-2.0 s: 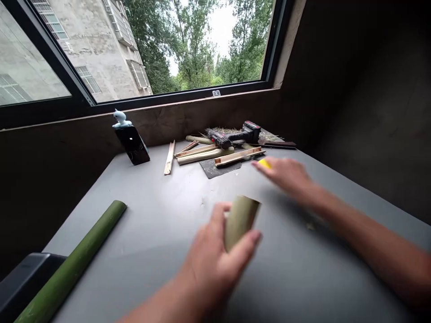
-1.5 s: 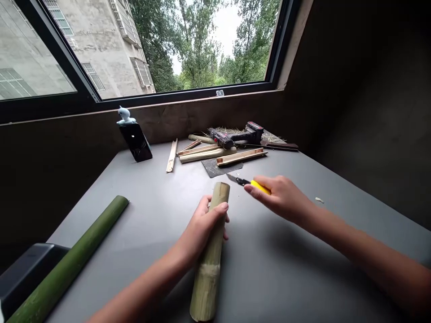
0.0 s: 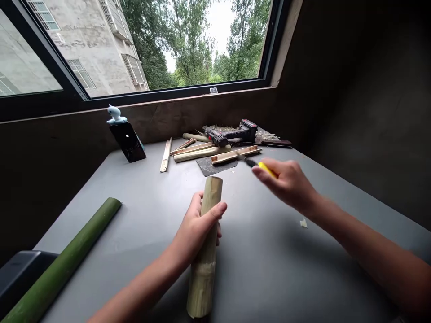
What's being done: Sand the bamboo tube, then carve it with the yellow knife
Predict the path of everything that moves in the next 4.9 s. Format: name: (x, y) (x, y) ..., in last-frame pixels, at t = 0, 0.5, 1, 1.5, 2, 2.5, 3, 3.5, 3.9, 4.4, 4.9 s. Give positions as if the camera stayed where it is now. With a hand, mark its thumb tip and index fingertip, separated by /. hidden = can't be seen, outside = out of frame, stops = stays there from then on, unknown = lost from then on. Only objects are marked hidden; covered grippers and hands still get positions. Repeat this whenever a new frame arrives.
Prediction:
pale peeled bamboo tube: (206, 244) (206, 245) (209, 251) (202, 239) (202, 247) (205, 247) (214, 258) (208, 249) (206, 250) (206, 244) (191, 217)
yellow utility knife: (265, 169) (240, 206) (244, 191) (247, 193) (242, 210) (242, 204) (266, 162) (245, 203) (243, 209) (246, 194) (267, 164)
left hand: (227, 203)/(217, 204) (225, 201)/(215, 205) (235, 213)/(224, 211) (215, 196)/(212, 202) (226, 206)/(215, 204) (225, 201)/(214, 203) (233, 209)/(227, 213) (226, 204)/(219, 204) (228, 206)/(217, 204) (228, 201)/(217, 203) (203, 190)/(189, 180)
right hand: (255, 167)/(277, 177) (228, 210)/(249, 210) (234, 186)/(255, 190) (235, 198)/(255, 200) (230, 217)/(248, 217) (227, 207)/(246, 207) (259, 160)/(275, 174) (233, 209)/(251, 209) (233, 217)/(250, 216) (235, 192)/(256, 195) (257, 163)/(258, 165)

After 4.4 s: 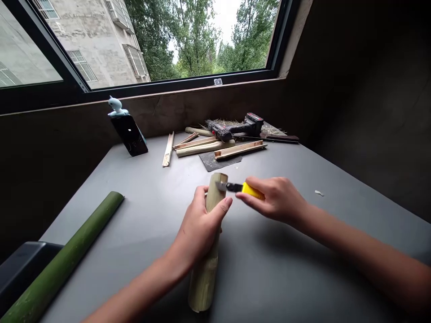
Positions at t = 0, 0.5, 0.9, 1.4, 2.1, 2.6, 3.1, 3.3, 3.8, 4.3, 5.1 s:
pale peeled bamboo tube: (209, 240) (194, 213) (168, 200) (179, 195) (186, 207) (181, 206) (197, 232) (199, 234) (201, 236) (203, 236) (207, 242)
yellow utility knife: (251, 190) (272, 159) (259, 169) (254, 169) (254, 170) (257, 171) (246, 200) (247, 205) (249, 209) (246, 204) (255, 196)
left hand: (232, 198)/(220, 199) (207, 186)/(192, 176) (156, 175)/(168, 170) (176, 177)/(186, 178) (186, 170)/(197, 179) (192, 174)/(192, 179) (219, 199)/(212, 191) (225, 206)/(217, 187) (231, 206)/(217, 188) (229, 201)/(215, 184) (232, 202)/(222, 194)
right hand: (239, 188)/(260, 191) (262, 159)/(263, 160) (251, 173)/(245, 168) (249, 179)/(243, 169) (256, 176)/(243, 163) (260, 172)/(246, 169) (246, 211)/(238, 196) (245, 216)/(239, 203) (245, 217)/(245, 211) (241, 212)/(248, 202) (247, 202)/(258, 202)

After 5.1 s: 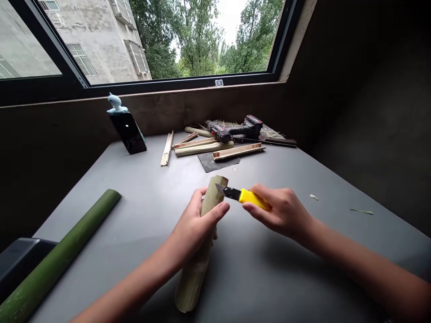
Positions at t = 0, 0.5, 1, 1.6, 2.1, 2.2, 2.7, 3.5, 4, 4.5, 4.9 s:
pale peeled bamboo tube: (202, 242) (201, 241) (239, 281) (204, 239) (204, 241) (205, 242) (217, 253) (207, 248) (209, 249) (205, 245) (203, 249)
yellow utility knife: (251, 198) (245, 209) (285, 151) (253, 206) (249, 211) (249, 210) (285, 163) (249, 207) (268, 185) (246, 210) (246, 210)
left hand: (229, 203)/(219, 195) (227, 205)/(215, 194) (261, 248)/(239, 219) (229, 204)/(217, 199) (231, 208)/(216, 198) (231, 208)/(215, 199) (242, 218)/(228, 217) (229, 208)/(215, 201) (230, 207)/(221, 207) (224, 213)/(219, 207) (230, 207)/(218, 206)
right hand: (243, 204)/(254, 204) (239, 214)/(255, 216) (269, 162)/(283, 175) (245, 213)/(259, 215) (242, 218)/(260, 218) (240, 219)/(258, 220) (279, 167)/(295, 181) (238, 214)/(258, 214) (261, 190)/(276, 198) (238, 216)/(256, 217) (238, 216)/(258, 218)

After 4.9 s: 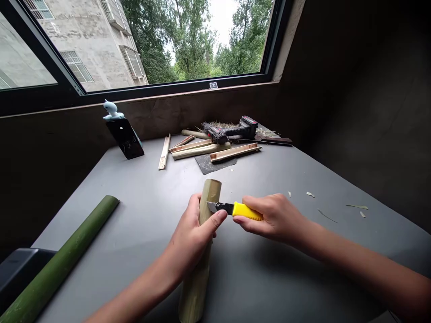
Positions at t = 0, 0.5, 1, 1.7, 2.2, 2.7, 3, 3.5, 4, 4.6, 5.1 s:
pale peeled bamboo tube: (201, 251) (213, 256) (199, 241) (203, 240) (199, 240) (203, 245) (220, 266) (214, 268) (214, 266) (196, 238) (195, 244)
yellow utility knife: (244, 211) (256, 182) (246, 209) (251, 192) (246, 208) (245, 203) (283, 157) (249, 198) (253, 193) (245, 204) (241, 194)
left hand: (227, 209)/(216, 207) (237, 213)/(221, 209) (229, 207)/(214, 196) (228, 198)/(216, 202) (226, 204)/(212, 195) (230, 206)/(217, 207) (247, 229)/(234, 225) (240, 225)/(229, 218) (242, 224)/(231, 219) (209, 198)/(207, 194) (212, 198)/(205, 194)
right hand: (236, 217)/(256, 218) (248, 184)/(266, 193) (238, 216)/(259, 218) (243, 198)/(265, 201) (236, 215)/(258, 216) (236, 202)/(259, 205) (277, 157)/(292, 178) (242, 207)/(243, 204) (250, 198)/(253, 199) (238, 213)/(244, 210) (244, 206)/(231, 192)

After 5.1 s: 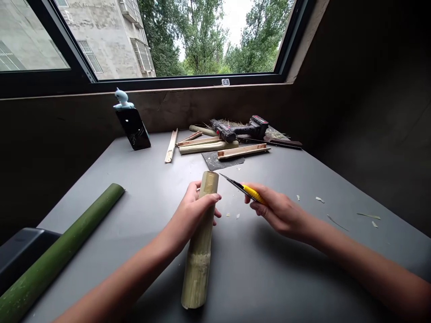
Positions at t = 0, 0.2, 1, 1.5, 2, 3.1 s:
pale peeled bamboo tube: (201, 238) (202, 239) (202, 242) (200, 248) (203, 246) (204, 239)
yellow utility knife: (251, 192) (248, 197) (249, 197) (251, 203) (253, 204) (253, 200)
left hand: (222, 193)/(213, 189) (221, 193)/(214, 189) (223, 196)/(215, 191) (228, 195)/(217, 197) (229, 199)/(216, 199) (236, 195)/(219, 184)

